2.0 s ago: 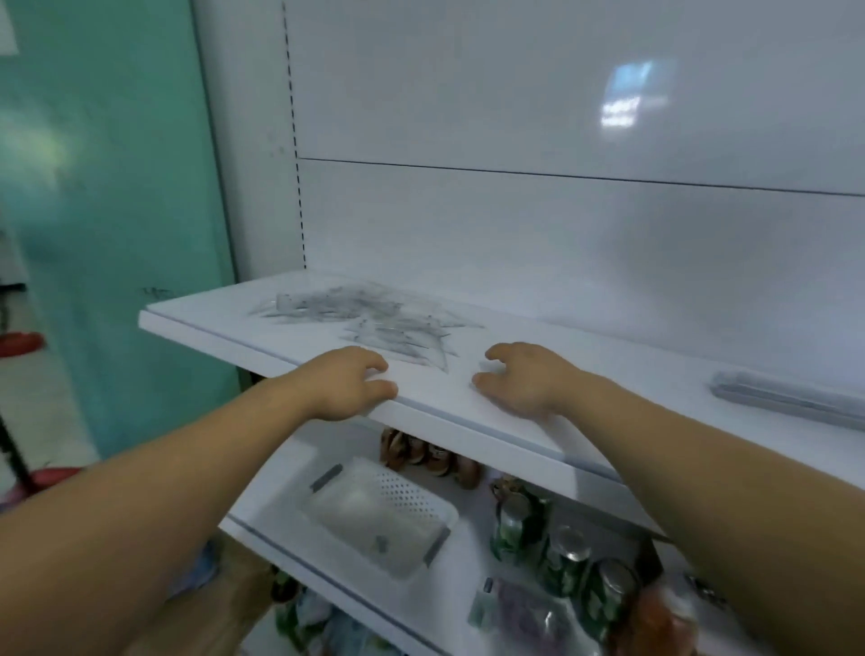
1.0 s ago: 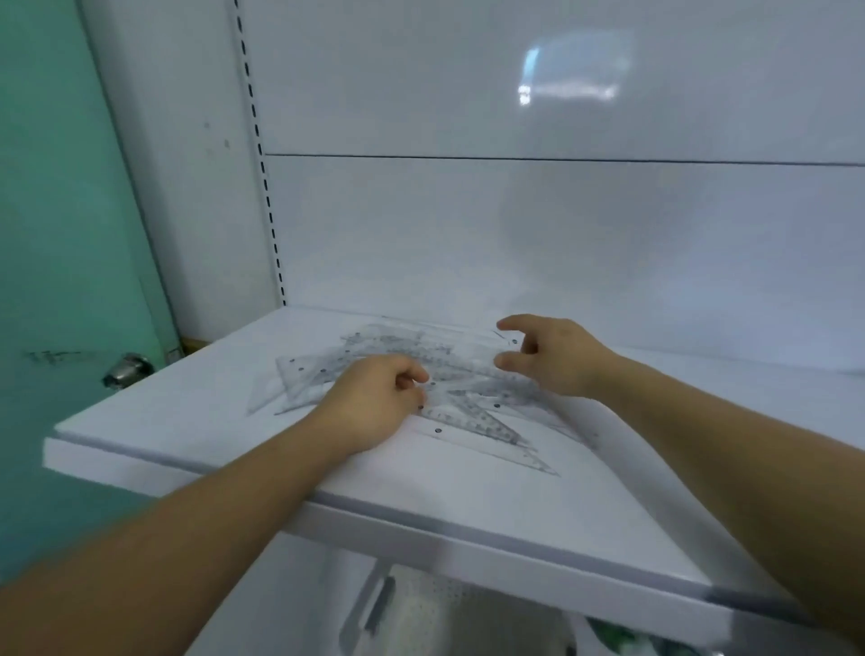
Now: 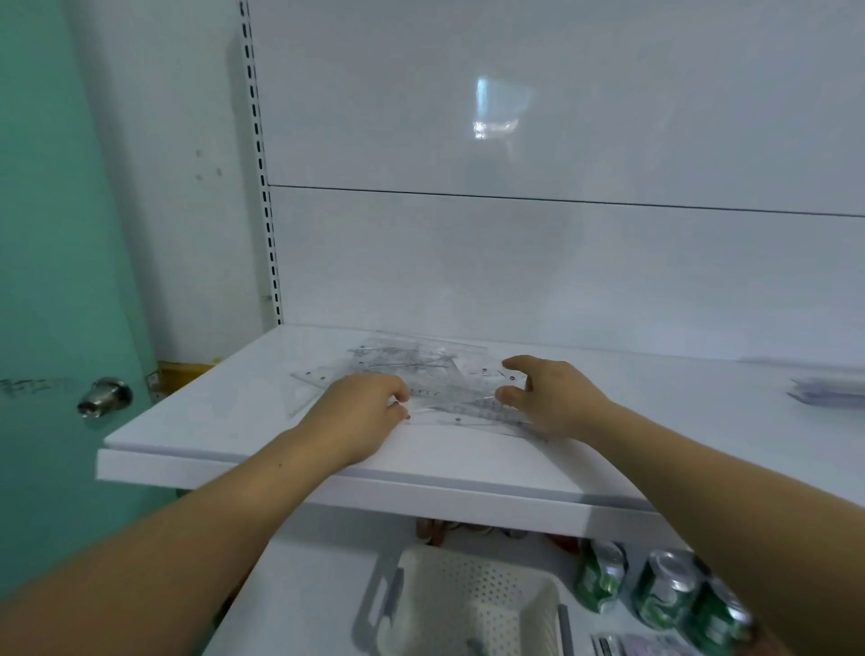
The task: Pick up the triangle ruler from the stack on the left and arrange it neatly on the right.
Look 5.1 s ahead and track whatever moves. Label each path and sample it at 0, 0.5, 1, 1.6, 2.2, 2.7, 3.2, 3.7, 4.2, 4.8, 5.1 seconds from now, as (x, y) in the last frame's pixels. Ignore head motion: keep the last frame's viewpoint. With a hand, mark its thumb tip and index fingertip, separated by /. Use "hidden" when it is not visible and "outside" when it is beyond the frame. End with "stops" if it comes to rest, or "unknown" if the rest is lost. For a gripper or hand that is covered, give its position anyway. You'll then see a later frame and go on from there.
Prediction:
clear long triangle ruler: (435, 387) (406, 350) (638, 378) outside outside outside outside outside hidden hidden hidden
clear long triangle ruler: (489, 379) (488, 360) (724, 382) outside outside outside outside outside hidden hidden hidden
left hand: (404, 396)/(409, 387) (379, 353)/(373, 310) (593, 377)/(582, 332) outside (812, 417)/(770, 386) outside outside outside outside/(851, 434) (462, 466)/(420, 429) (381, 428)/(350, 401)
right hand: (496, 384)/(504, 358) (497, 367)/(515, 349) (776, 398)/(774, 364) outside outside outside outside outside outside (545, 408)/(535, 367) (442, 398)/(446, 372)

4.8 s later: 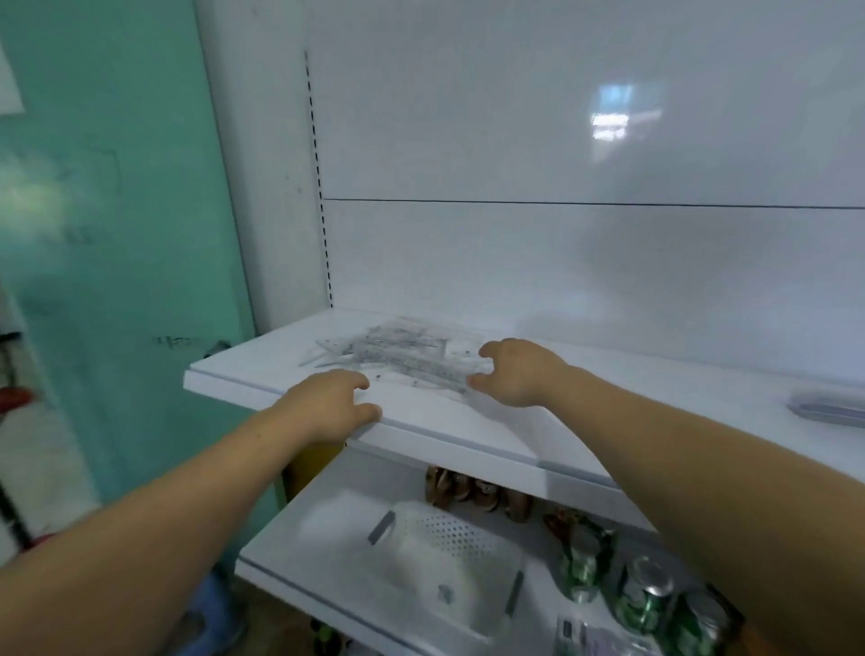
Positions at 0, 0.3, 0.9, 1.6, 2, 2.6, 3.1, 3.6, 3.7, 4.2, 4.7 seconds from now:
clear small triangle ruler: hidden hidden hidden hidden (327, 350) (396, 348) (723, 497) outside outside outside outside
clear straight ruler with dark numbers: hidden hidden (375, 326) (372, 344) (359, 337) (447, 332) outside outside outside outside outside
left hand: (383, 406)/(370, 380) (350, 379)/(339, 359) (345, 353)/(350, 346) (322, 363)/(333, 332) (314, 357)/(327, 324) (384, 351)/(389, 308) (733, 499)/(715, 430) outside/(859, 466) outside/(860, 456) outside outside
right hand: (465, 375)/(480, 345) (404, 364)/(424, 348) (404, 329)/(416, 336) (400, 362)/(421, 341) (389, 356)/(407, 336) (472, 355)/(494, 325) outside outside outside outside outside

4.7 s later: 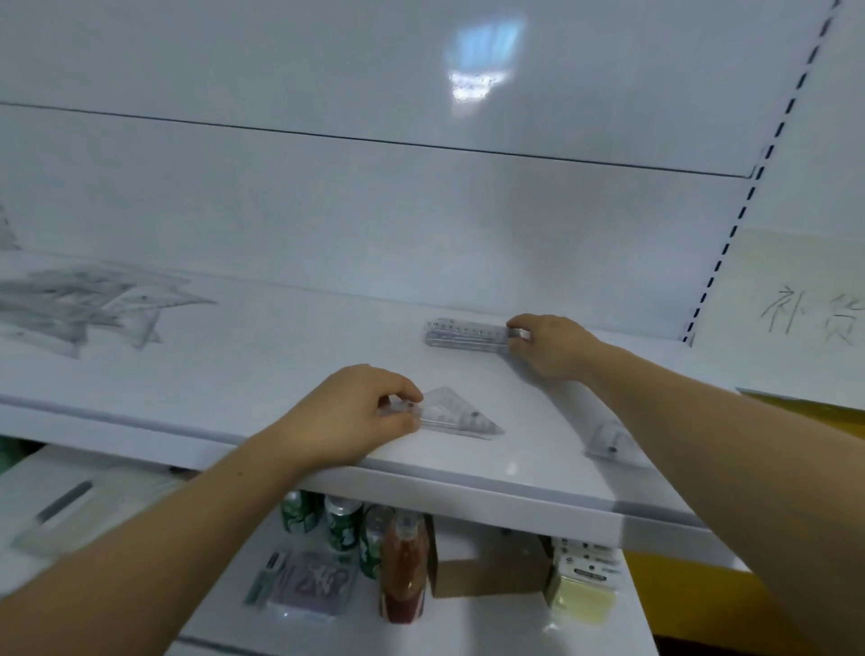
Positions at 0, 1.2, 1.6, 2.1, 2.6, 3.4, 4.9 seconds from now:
clear small triangle ruler: (450, 413) hidden hidden hidden hidden hidden (391, 422)
clear small triangle ruler: hidden hidden hidden hidden outside outside (357, 422)
clear straight ruler: hidden hidden hidden hidden (34, 280) (27, 258) (474, 441)
left hand: (421, 414)/(428, 396) (20, 353)/(20, 324) outside outside/(13, 267) outside outside (316, 436)/(356, 369)
right hand: (510, 336)/(510, 328) (135, 321)/(175, 294) (21, 312)/(87, 283) (55, 294)/(72, 288) (55, 289)/(80, 282) (34, 275)/(68, 256) (508, 501)/(553, 452)

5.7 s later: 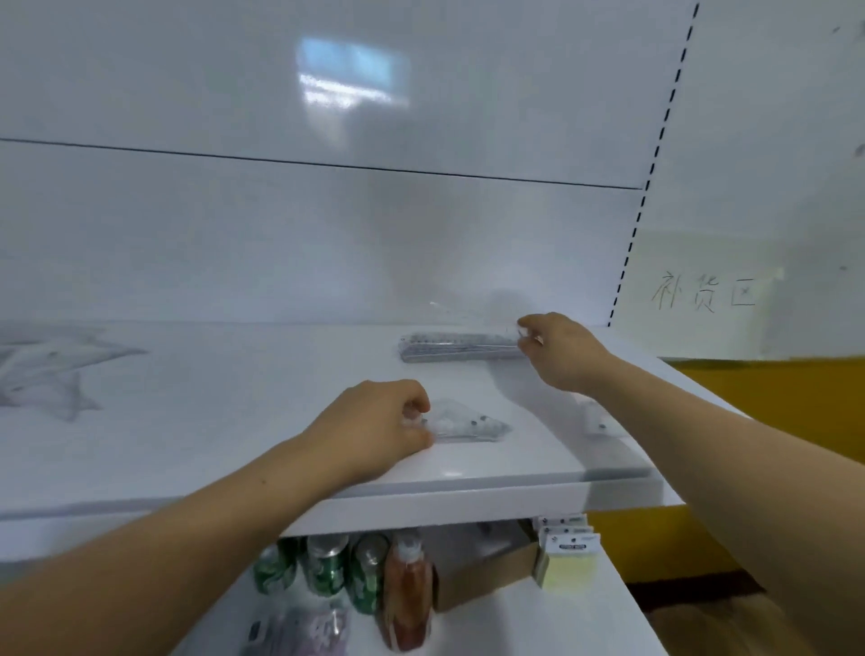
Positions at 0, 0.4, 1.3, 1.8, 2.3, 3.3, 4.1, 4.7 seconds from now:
clear small triangle ruler: (453, 419) (462, 420) (476, 420) (472, 420) (471, 419) hidden hidden hidden
clear straight ruler: (477, 322) (452, 337) (453, 338) (446, 341) (449, 341) hidden hidden hidden
left hand: (436, 428)/(432, 405) (436, 428)/(434, 410) (438, 428)/(443, 420) (434, 431)/(439, 418) (435, 424)/(432, 408) outside outside outside
right hand: (522, 334)/(520, 330) (502, 333)/(494, 328) (489, 355)/(486, 335) (487, 360)/(482, 326) (479, 351)/(484, 326) outside/(33, 343) outside outside

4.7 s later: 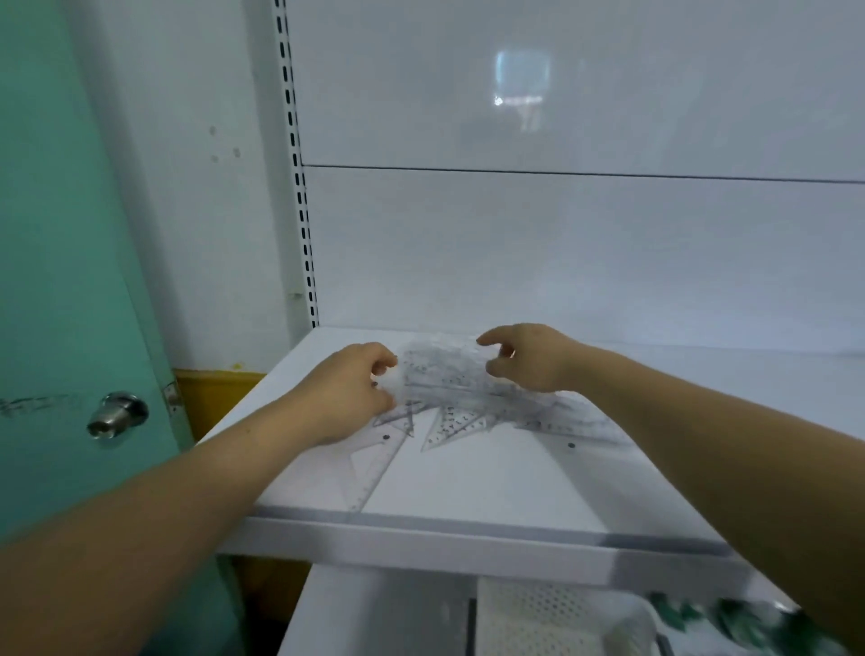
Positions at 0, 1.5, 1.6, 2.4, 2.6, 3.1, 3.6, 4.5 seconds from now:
clear small triangle ruler: (419, 383) outside outside outside outside outside outside hidden
clear straight ruler: (453, 352) outside outside outside outside outside outside outside
left hand: (393, 392)/(398, 356) outside outside outside outside outside outside (546, 460)/(491, 410)
right hand: (485, 359)/(476, 337) outside outside outside outside outside outside (642, 441)/(608, 394)

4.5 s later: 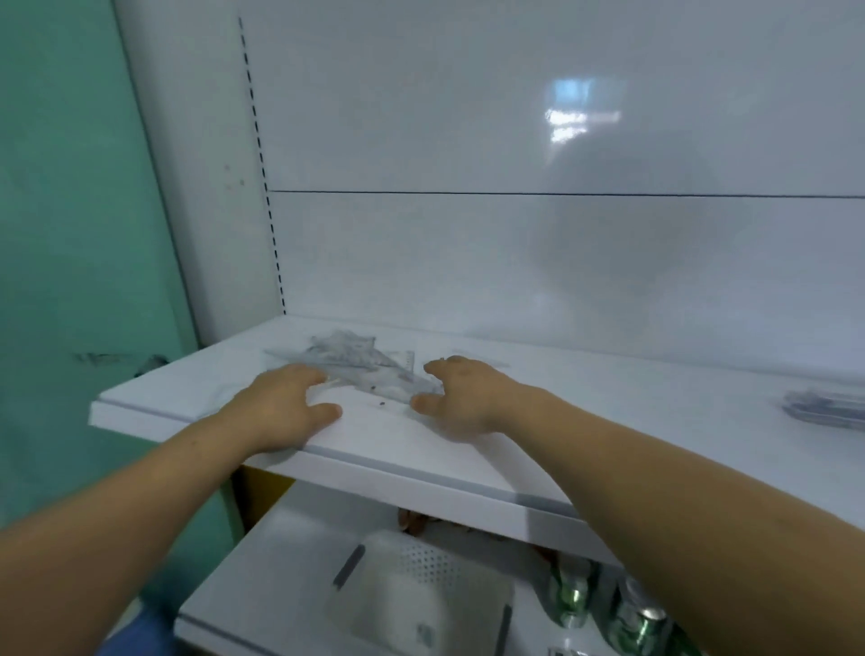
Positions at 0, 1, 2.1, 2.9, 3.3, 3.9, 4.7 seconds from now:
clear straight ruler: hidden (319, 363) (270, 358) (376, 347) (660, 412) (849, 414) outside
clear triangle ruler with dark numbers: hidden (353, 348) (342, 356) (471, 362) outside outside outside
left hand: (342, 404)/(327, 368) (291, 363)/(290, 352) (229, 363)/(249, 343) (336, 349)/(355, 321) (579, 432)/(588, 381) (744, 432)/(737, 394) (845, 394)/(833, 366)
right hand: (409, 396)/(425, 367) (346, 353)/(365, 329) (335, 364)/(361, 315) (452, 378)/(494, 313) outside outside outside

